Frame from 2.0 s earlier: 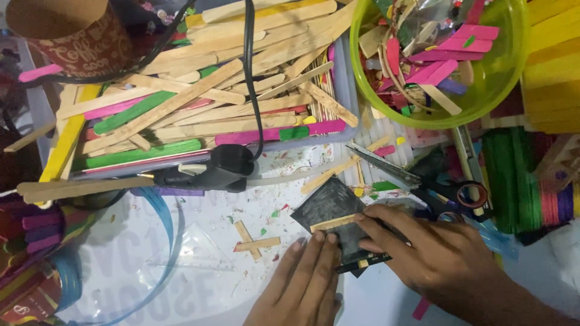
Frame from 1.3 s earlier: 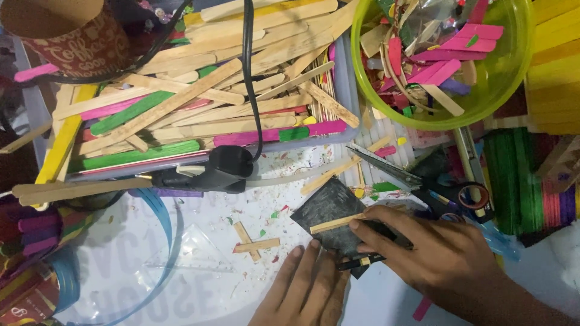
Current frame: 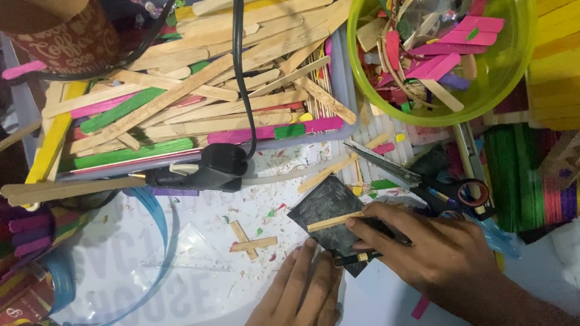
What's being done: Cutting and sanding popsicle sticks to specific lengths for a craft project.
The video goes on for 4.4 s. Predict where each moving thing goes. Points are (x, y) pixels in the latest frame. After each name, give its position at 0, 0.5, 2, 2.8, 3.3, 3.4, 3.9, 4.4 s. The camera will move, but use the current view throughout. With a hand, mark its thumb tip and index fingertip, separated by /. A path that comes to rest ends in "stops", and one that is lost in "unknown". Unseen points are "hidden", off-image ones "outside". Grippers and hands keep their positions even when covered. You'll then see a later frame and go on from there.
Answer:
left hand: (345, 300)/(340, 263) (346, 301)/(340, 263) (344, 303)/(341, 264) (348, 297)/(338, 271) (346, 311)/(349, 253) stops
right hand: (358, 245)/(350, 221) (361, 246)/(350, 222) (368, 238)/(351, 221) (359, 253)/(355, 217) (381, 239)/(361, 225) (381, 239)/(360, 224) (384, 235)/(361, 223) (474, 261)/(438, 232)

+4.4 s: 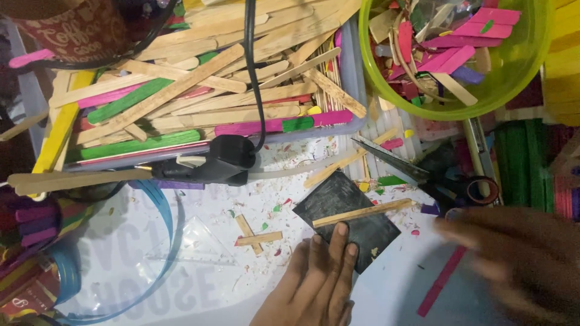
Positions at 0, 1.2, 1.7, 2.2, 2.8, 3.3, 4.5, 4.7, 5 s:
black pencil: hidden (466, 247) (464, 250) (463, 249) (461, 251) (461, 251) (464, 249) (476, 242) (450, 257)
left hand: (354, 306)/(357, 248) (366, 312)/(356, 247) (364, 312)/(354, 247) (364, 311)/(355, 248) (363, 311)/(355, 248) (366, 312)/(354, 247) (366, 311)/(354, 249) (353, 292)/(351, 251) (340, 274)/(327, 267)
right hand: (481, 259)/(444, 229) (380, 229)/(373, 213) (375, 225)/(372, 224) (376, 226)/(370, 224) (373, 225)/(367, 223) (372, 228)/(369, 222) (374, 224)/(372, 221) (385, 216)/(374, 208) (392, 218)/(371, 208)

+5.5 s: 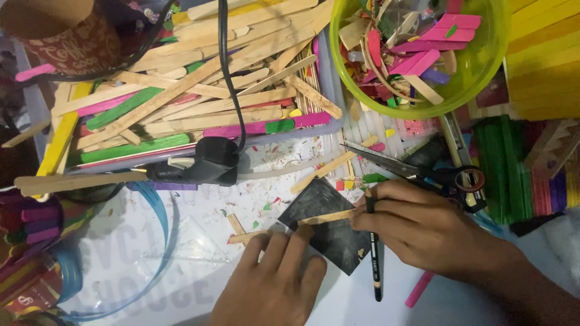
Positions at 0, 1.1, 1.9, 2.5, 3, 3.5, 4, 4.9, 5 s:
plain wooden popsicle stick: (343, 216) (353, 205) (340, 204) stops
black pencil: (374, 249) (387, 251) (381, 239) (380, 239) (380, 236) (380, 237) (379, 237) (377, 236) (380, 243)
clear plastic set square: hidden (337, 257) (324, 257) stops
left hand: (317, 263)/(309, 268) (322, 225)/(327, 193) (317, 209)/(324, 204) (319, 208)/(322, 201) (322, 204)/(313, 207) (317, 205)/(314, 210) stops
right hand: (372, 220)/(353, 221) (377, 221)/(366, 230) (366, 209)/(356, 222) (368, 206)/(355, 220) (367, 207)/(357, 221) (367, 207)/(357, 219) (366, 206)/(355, 218) (367, 207)/(357, 217) (363, 213)/(355, 215)

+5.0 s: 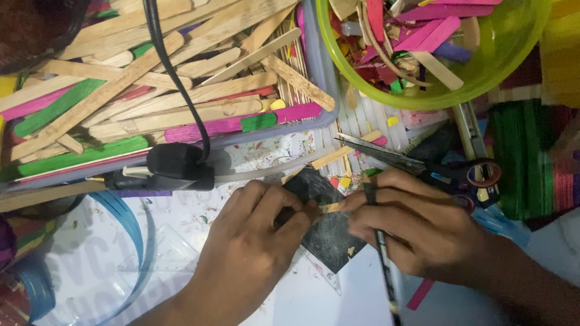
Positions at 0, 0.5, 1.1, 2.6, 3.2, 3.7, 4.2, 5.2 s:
plain wooden popsicle stick: (333, 207) (335, 208) (334, 207) (335, 208) (337, 207) (337, 207) (337, 207) (340, 225)
black pencil: (383, 256) (451, 251) (437, 255) (437, 256) (436, 262) (435, 261) (437, 258) (402, 255)
clear plastic set square: (322, 269) (321, 269) (321, 268) (321, 269) (321, 269) (320, 269) (321, 269) (330, 286)
left hand: (310, 210)/(306, 217) (306, 210)/(309, 216) (304, 211)/(307, 217) (305, 210)/(307, 215) (304, 210)/(306, 217) (302, 210)/(304, 220) (309, 210)/(309, 214) (299, 232)/(298, 228)
right hand: (364, 222)/(354, 222) (364, 225)/(351, 213) (355, 224)/(347, 216) (354, 227)/(348, 219) (353, 232)/(349, 224) (351, 234)/(350, 224) (353, 231)/(350, 221) (379, 227)/(367, 218)

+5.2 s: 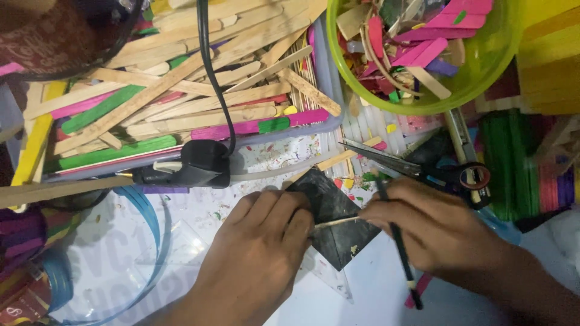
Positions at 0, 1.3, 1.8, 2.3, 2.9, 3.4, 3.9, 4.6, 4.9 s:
plain wooden popsicle stick: (343, 221) (393, 247) (373, 232) (390, 249) (358, 229) stops
black pencil: (399, 243) (360, 205) stops
black-handled scissors: (421, 172) (421, 173) (441, 201) (376, 254) (351, 251) (352, 247) stops
left hand: (305, 227)/(304, 224) (342, 269)/(354, 238) (314, 263)/(317, 251) (337, 285)/(349, 256) (316, 243)/(339, 237) (316, 244)/(340, 228) (319, 247)/(343, 231) (316, 247)/(339, 230) (316, 245)/(336, 229)
right hand: (378, 223)/(367, 215) (453, 207)/(428, 172) (481, 243)/(464, 180) outside/(364, 225) outside/(327, 238) outside/(329, 234) outside/(336, 235) outside/(341, 234) outside/(341, 234)

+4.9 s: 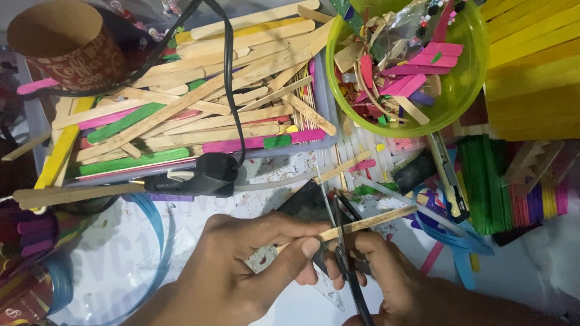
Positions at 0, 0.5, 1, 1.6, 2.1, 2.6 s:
plain wooden popsicle stick: (350, 228) (349, 227) (348, 227) (347, 235) (349, 237) (322, 245)
black-handled scissors: (342, 248) (341, 248) (340, 248) (341, 252) (341, 253) (419, 220)
left hand: (314, 244)/(331, 231) (313, 242)/(333, 231) (315, 242)/(333, 230) (320, 248)/(336, 242) (322, 248)/(338, 240) (309, 249)/(338, 224)
right hand: outside/(334, 241) (344, 323)/(330, 243) (338, 317)/(331, 246) (343, 320)/(333, 245) (338, 317)/(333, 241) (427, 287)/(424, 215)

